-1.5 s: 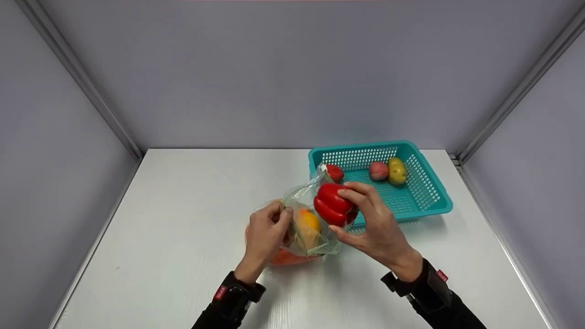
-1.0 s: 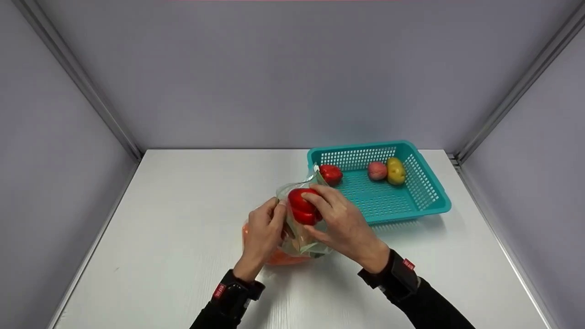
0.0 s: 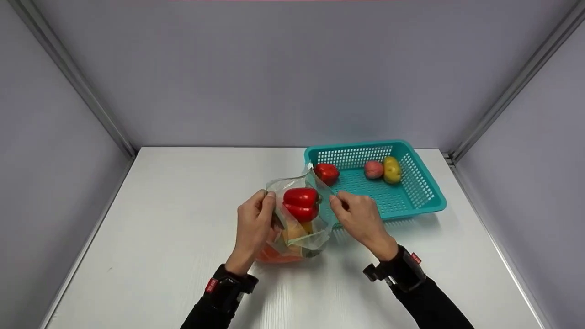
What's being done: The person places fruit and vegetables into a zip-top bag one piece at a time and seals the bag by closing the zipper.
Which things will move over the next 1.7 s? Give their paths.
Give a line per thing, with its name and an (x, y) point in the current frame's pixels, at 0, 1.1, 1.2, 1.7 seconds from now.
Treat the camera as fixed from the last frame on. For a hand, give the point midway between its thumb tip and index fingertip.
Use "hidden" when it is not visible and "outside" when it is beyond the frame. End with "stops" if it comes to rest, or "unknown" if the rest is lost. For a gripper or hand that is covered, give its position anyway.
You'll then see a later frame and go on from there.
dark red bell pepper: (302, 203) (310, 196) stops
left hand: (271, 202) (258, 190) (262, 192) (263, 197)
right hand: (334, 205) (336, 184) (339, 187) (345, 182)

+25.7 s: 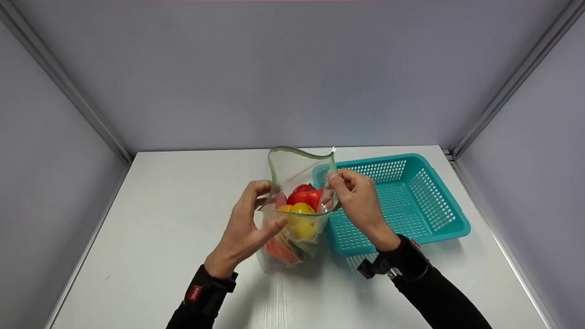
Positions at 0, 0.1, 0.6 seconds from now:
left hand: (280, 200) (277, 204) (267, 197)
right hand: (325, 183) (326, 181) (343, 164)

